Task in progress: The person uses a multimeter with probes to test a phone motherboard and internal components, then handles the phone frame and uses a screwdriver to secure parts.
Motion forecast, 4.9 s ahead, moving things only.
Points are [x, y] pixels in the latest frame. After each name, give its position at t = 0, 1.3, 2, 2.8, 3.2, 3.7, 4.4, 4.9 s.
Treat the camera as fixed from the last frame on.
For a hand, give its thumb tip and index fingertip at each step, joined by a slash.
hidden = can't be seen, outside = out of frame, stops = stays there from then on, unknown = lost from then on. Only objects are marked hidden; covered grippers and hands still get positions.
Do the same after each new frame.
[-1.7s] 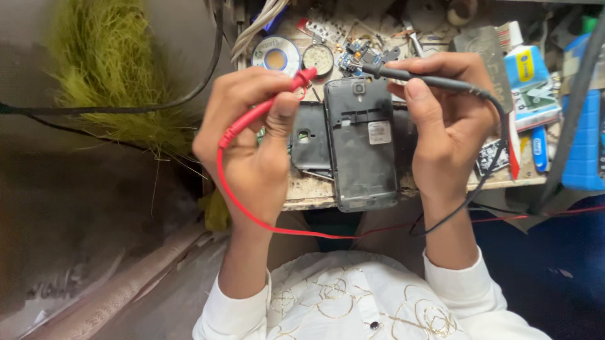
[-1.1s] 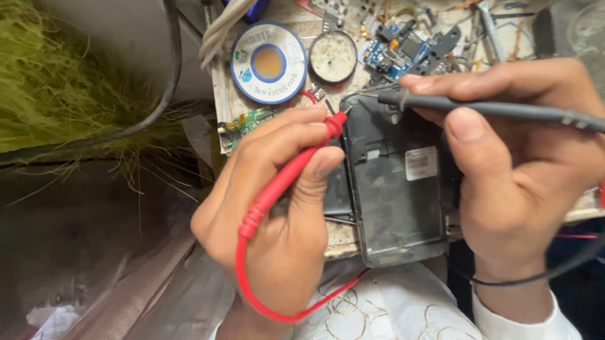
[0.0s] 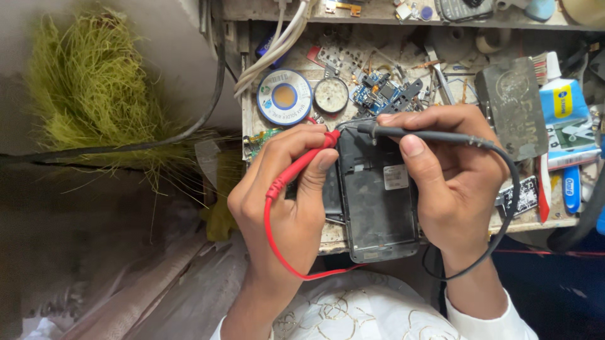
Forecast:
red multimeter probe: [301, 164] [306, 165] [310, 162] [315, 158] [319, 159] [316, 159] [321, 161] [313, 166]
black multimeter probe: [427, 136] [420, 138] [448, 136] [437, 131] [444, 131] [445, 127] [444, 130] [444, 138]
left hand: [334, 149]/[319, 138] [339, 150]/[325, 142] [343, 141]/[333, 134] [348, 143]/[340, 138] [350, 144]/[341, 135] [348, 142]/[336, 139] [351, 145]/[339, 141] [348, 152]/[338, 147]
right hand: [408, 138]/[414, 131] [406, 141]/[408, 126] [431, 139]/[427, 126] [421, 137]/[418, 124] [425, 138]/[420, 127] [426, 136]/[424, 123] [427, 136]/[424, 123] [426, 144]/[422, 133]

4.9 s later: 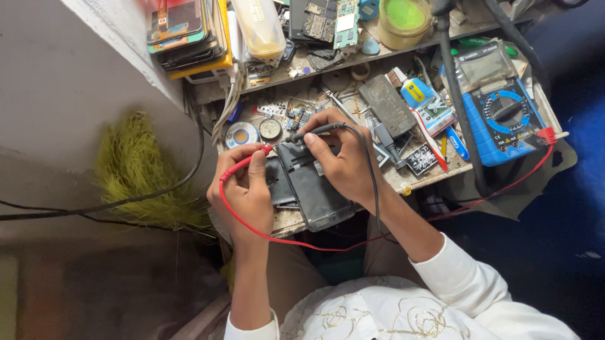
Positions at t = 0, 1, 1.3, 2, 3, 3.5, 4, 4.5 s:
red multimeter probe: [245, 162] [250, 162] [232, 164] [207, 201] [213, 202] stops
black multimeter probe: [319, 130] [316, 132] [313, 134] [274, 154] [271, 160] stops
left hand: [261, 149]/[258, 150] [265, 150]/[262, 152] [243, 149]/[243, 149] [218, 184]/[217, 183] [219, 187]/[218, 189] stops
right hand: [309, 136]/[307, 132] [306, 139]/[305, 133] [305, 140]/[303, 133] [266, 164]/[265, 153] [260, 173]/[259, 161] stops

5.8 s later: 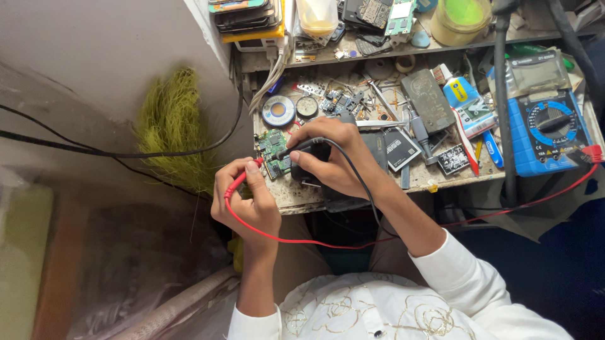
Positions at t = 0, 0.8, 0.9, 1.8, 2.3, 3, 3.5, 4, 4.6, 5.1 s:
left hand: [249, 163]/[248, 165] [250, 164]/[249, 166] [249, 164]/[250, 167] [249, 165]/[250, 168] [248, 165]/[249, 168] [249, 166]/[249, 168] [249, 165]/[249, 166] [244, 160]/[242, 163] [248, 153]/[241, 152] [247, 153]/[238, 155]
right hand: [295, 157]/[294, 145] [294, 154]/[293, 142] [294, 154]/[293, 142] [294, 155]/[293, 143] [293, 155]/[292, 143] [293, 156]/[292, 143] [293, 154]/[292, 141] [289, 151]/[288, 137] [290, 143]/[288, 129] [295, 153]/[293, 138]

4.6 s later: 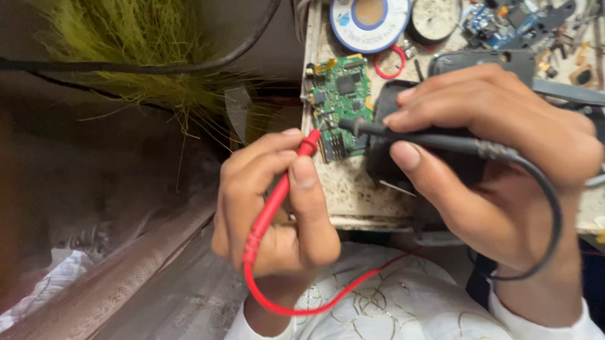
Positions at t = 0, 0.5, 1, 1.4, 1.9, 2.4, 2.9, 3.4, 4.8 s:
red multimeter probe: [279, 194] [277, 199] [277, 193] [277, 195] [276, 193] [272, 197] [271, 194] [272, 196] [324, 224]
black multimeter probe: [430, 140] [437, 147] [436, 148] [436, 148] [433, 147] [431, 148] [430, 146] [433, 147] [441, 251]
left hand: [302, 155]/[287, 151] [300, 156]/[280, 156] [300, 157]/[279, 157] [300, 156]/[280, 156] [301, 154]/[280, 155] [298, 156]/[278, 156] [299, 155]/[275, 154] [300, 156]/[277, 155] [322, 220]/[325, 203]
right hand: [401, 140]/[409, 112] [397, 151]/[406, 124] [401, 155]/[415, 126] [399, 156]/[417, 135] [396, 153]/[417, 134] [396, 153]/[412, 135] [397, 152]/[411, 136] [396, 153]/[415, 136] [420, 232]/[436, 249]

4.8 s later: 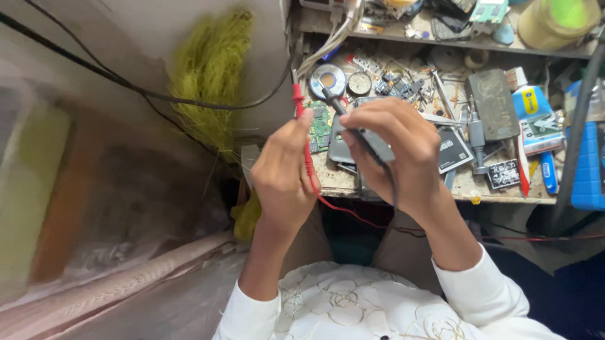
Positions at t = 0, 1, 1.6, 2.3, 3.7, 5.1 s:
red multimeter probe: [305, 138] [353, 204] [401, 150] [354, 125] [348, 122] [446, 157]
black multimeter probe: [354, 130] [334, 180] [285, 142] [287, 159] [290, 157] [337, 162]
left hand: [304, 148]/[306, 110] [337, 199]/[347, 189] [288, 154]/[288, 131] [293, 149]/[292, 137] [294, 151]/[293, 137] [335, 174]/[334, 146]
right hand: [347, 129]/[348, 119] [355, 213]/[350, 187] [373, 133]/[368, 120] [342, 129]/[334, 114] [339, 124]/[331, 116] [427, 161]/[431, 139]

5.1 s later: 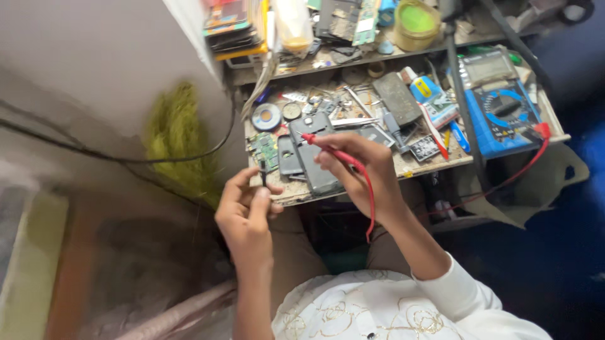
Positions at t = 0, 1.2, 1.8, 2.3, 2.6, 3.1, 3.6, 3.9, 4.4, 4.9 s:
dark gray phone frame: [317, 154] [317, 154] [312, 149] [319, 155] [315, 171] [315, 168] [315, 168] [317, 171] [308, 159] [283, 161]
small black phone end cover: [328, 190] [328, 190] [325, 183] [339, 180] [333, 212] [347, 208] [353, 176] [372, 150] [367, 161] [365, 161]
left hand: [264, 188]/[259, 168] [421, 265]/[425, 237] [318, 237]/[317, 226] [308, 197]/[316, 181] [273, 189]/[321, 164] [286, 184]/[301, 159] [273, 184]/[312, 156] [268, 184]/[315, 156] [264, 169]/[312, 142] [240, 172]/[285, 138]
right hand: [321, 157]/[318, 141] [482, 237]/[487, 218] [323, 193]/[312, 175] [343, 178]/[327, 170] [329, 214]/[319, 204] [325, 228]/[322, 207] [339, 185]/[332, 173] [368, 167]/[356, 140] [371, 179]/[356, 139] [368, 177]/[359, 144]

